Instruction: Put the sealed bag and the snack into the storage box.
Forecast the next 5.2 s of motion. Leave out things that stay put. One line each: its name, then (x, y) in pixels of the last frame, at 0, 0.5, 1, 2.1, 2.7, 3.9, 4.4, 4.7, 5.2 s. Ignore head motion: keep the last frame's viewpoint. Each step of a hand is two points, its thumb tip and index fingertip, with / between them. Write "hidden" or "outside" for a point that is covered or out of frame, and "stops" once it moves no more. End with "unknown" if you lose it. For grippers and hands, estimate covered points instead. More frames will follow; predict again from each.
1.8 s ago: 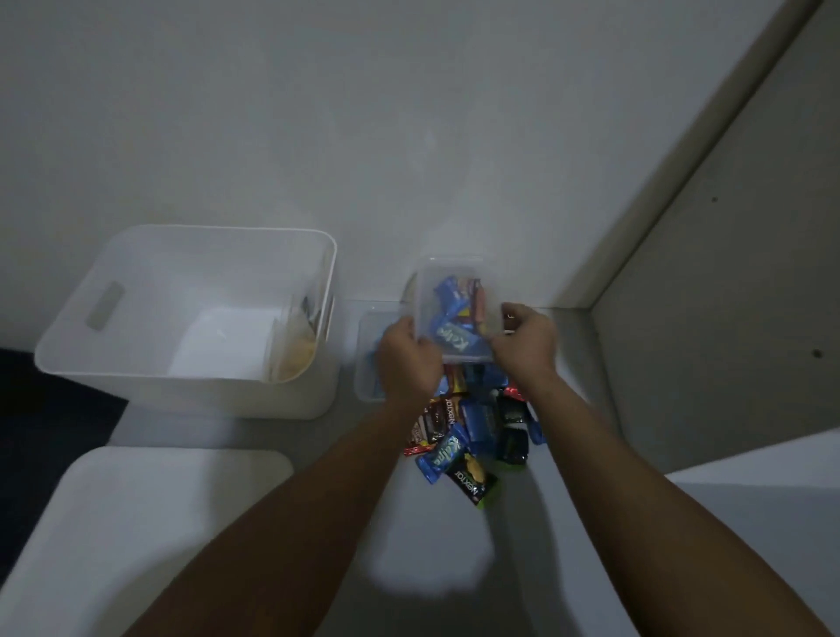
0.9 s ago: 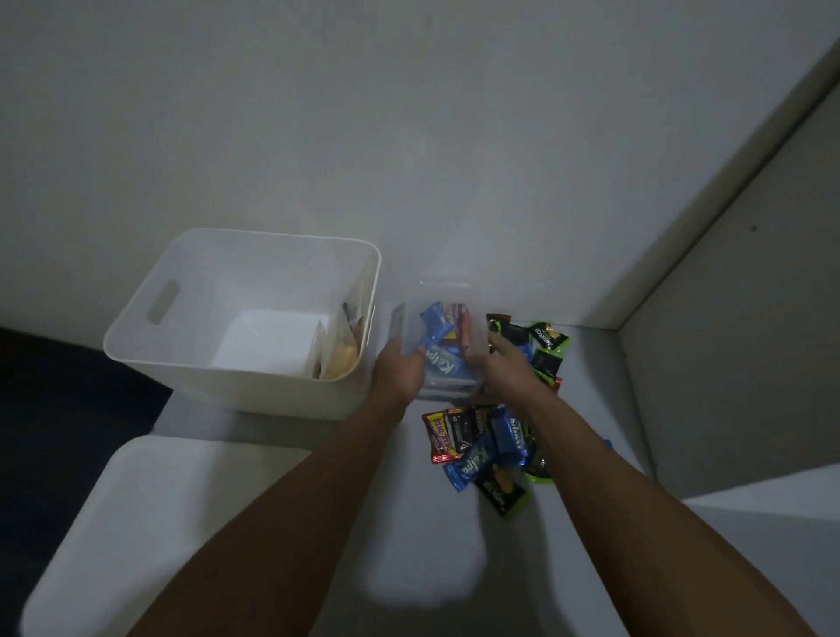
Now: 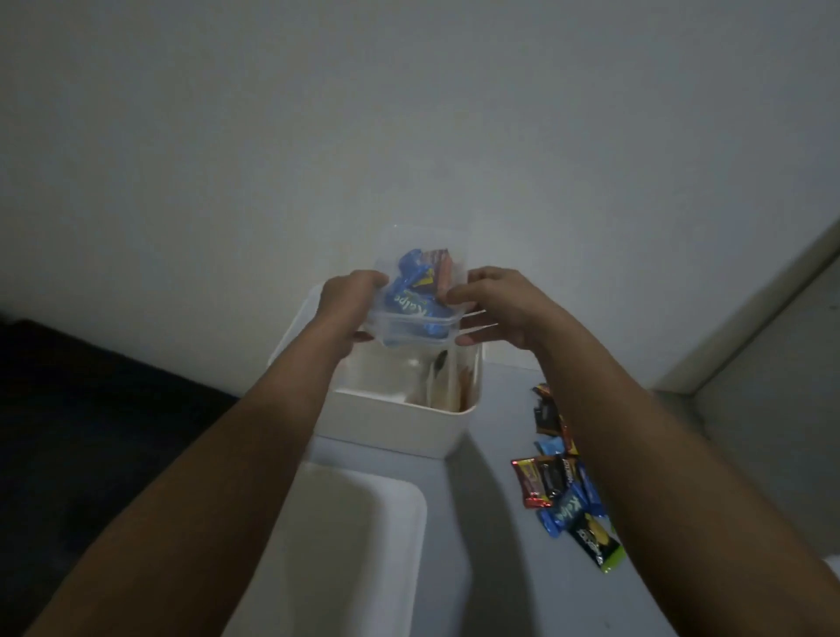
clear plastic container of snacks: (417, 284) (353, 352) (351, 368) stops
handful of wrapped snacks: (564, 502) (564, 502) (564, 502) (564, 502) (564, 502) (577, 495) (595, 497) (602, 497) (586, 369)
left hand: (388, 283)/(388, 289) (322, 343)/(329, 352) (326, 354)/(324, 356) (390, 313)/(378, 289) (603, 462)/(584, 418) (555, 509)/(549, 472) (585, 513)/(570, 483) (600, 503)/(584, 485) (554, 394)/(561, 380)
right hand: (440, 304)/(450, 295) (365, 369)/(372, 368) (359, 388)/(362, 383) (421, 318)/(429, 324) (626, 446)/(635, 438) (607, 502)/(600, 482) (622, 504)/(613, 485) (633, 502)/(625, 484) (612, 373)/(606, 354)

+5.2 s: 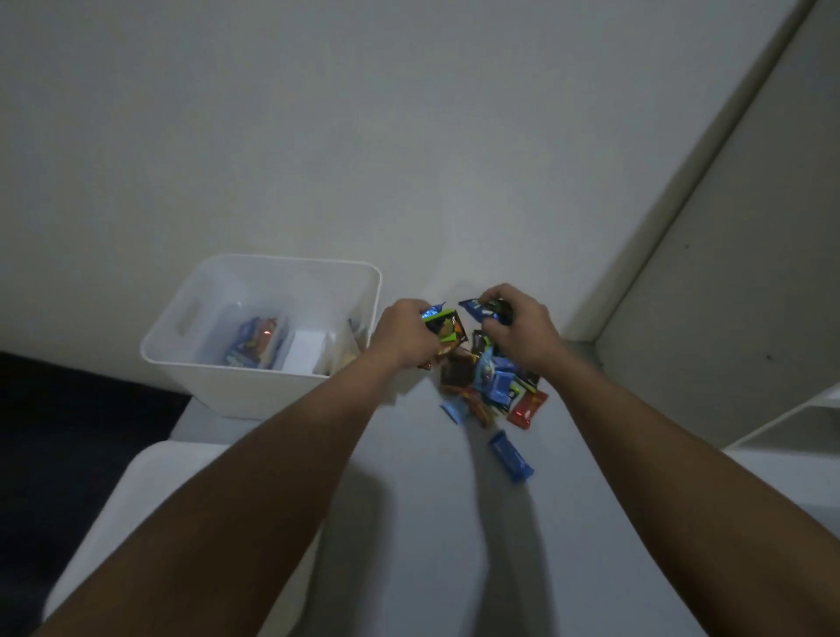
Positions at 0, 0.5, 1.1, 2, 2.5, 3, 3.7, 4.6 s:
handful of wrapped snacks: (462, 320) (298, 292) (300, 339) (302, 354) stops
handful of wrapped snacks: (486, 381) (486, 381) (486, 381) (486, 381) (486, 381) (491, 380) (488, 381) (487, 345)
left hand: (432, 348)/(437, 334) (263, 316)/(267, 300) (286, 344)/(277, 332) (395, 271)/(390, 295) (483, 409)/(468, 379) (506, 415)/(477, 370) (476, 394)/(469, 369) (465, 357)/(463, 337)
right hand: (486, 322)/(481, 305) (305, 274)/(302, 265) (302, 286)/(311, 301) (433, 268)/(439, 290) (508, 389)/(524, 376) (510, 454)/(501, 371) (492, 408)/(499, 366) (514, 344)/(510, 329)

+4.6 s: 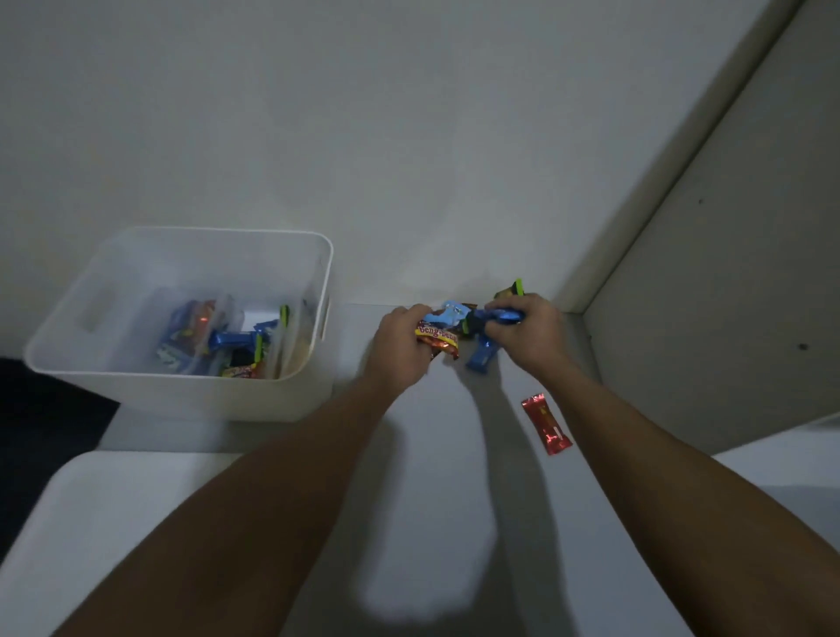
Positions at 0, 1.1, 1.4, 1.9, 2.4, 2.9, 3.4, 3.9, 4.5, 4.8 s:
handful of wrapped snacks: (462, 326) (235, 314) (238, 338) stops
small handful of wrapped snacks: (478, 322) (478, 322) (478, 322) (478, 322) (478, 322) (478, 322) (488, 324) (494, 339) (482, 338) (473, 340)
left hand: (434, 344)/(433, 319) (209, 329)/(207, 302) (186, 316)/(199, 312) (294, 271)/(292, 262) (452, 365)/(440, 335) (467, 361)/(442, 338) (475, 332)/(476, 313) (470, 346)/(464, 334) (451, 351)/(451, 339) (443, 349)/(439, 334)
right hand: (491, 328)/(487, 309) (212, 278)/(238, 271) (250, 272)/(256, 279) (352, 263)/(357, 266) (522, 376)/(548, 353) (488, 400)/(537, 355) (484, 353)/(500, 323) (511, 357)/(524, 333) (510, 327)/(526, 318) (497, 345)/(509, 339)

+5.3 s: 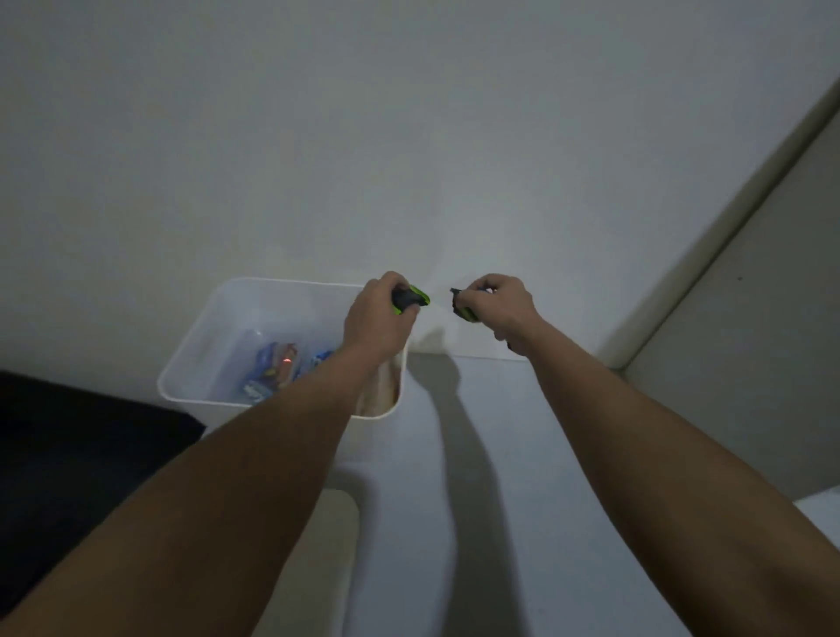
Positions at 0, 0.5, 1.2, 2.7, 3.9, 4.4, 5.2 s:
small handful of wrapped snacks: (437, 301) (329, 322) (343, 360) (343, 360) (343, 360) hidden hidden
white storage box lid: (302, 578) (302, 578) (302, 578) (304, 527) (345, 444) (348, 349) (354, 336)
left hand: (416, 308)/(407, 292) (299, 316)/(293, 325) (260, 298)/(274, 330) (108, 610)/(98, 569) (8, 610)/(81, 471) (106, 418)/(111, 335) (191, 337)/(192, 312)
right hand: (463, 300)/(465, 304) (320, 304)/(335, 313) (320, 302)/(343, 327) (295, 611)/(332, 566) (343, 538)/(358, 541) (382, 402)/(395, 385) (393, 336)/(397, 332)

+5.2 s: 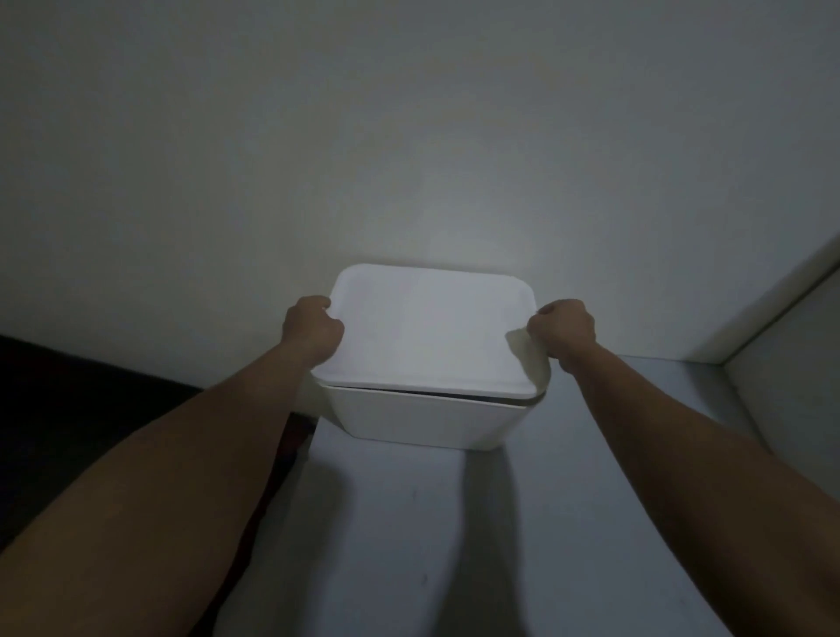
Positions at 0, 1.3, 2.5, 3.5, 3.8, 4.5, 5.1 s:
white storage box: (429, 394) (429, 394) (429, 394) (429, 394) (429, 394) (429, 394) (417, 412)
left hand: (331, 326)/(325, 303) (326, 337)/(328, 319) (412, 295)/(404, 269) (401, 387)/(386, 301) (407, 393)/(388, 305) (382, 334)/(364, 306) (349, 322)/(340, 303)
right hand: (534, 327)/(533, 323) (532, 349)/(528, 337) (451, 297)/(460, 272) (429, 383)/(473, 317) (428, 391)/(475, 320) (486, 347)/(511, 336) (524, 363)/(529, 349)

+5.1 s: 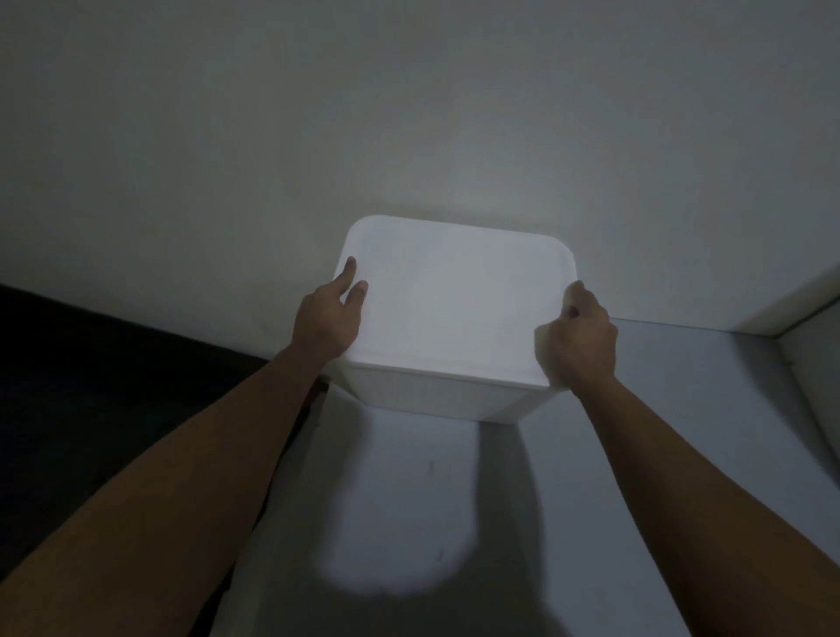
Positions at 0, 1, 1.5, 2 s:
left hand: (362, 283)/(351, 260) (356, 282)/(333, 260) (357, 268)/(338, 248) (379, 300)/(357, 281)
right hand: (561, 335)/(568, 319) (571, 320)/(567, 298) (563, 323)/(564, 309) (583, 321)/(604, 315)

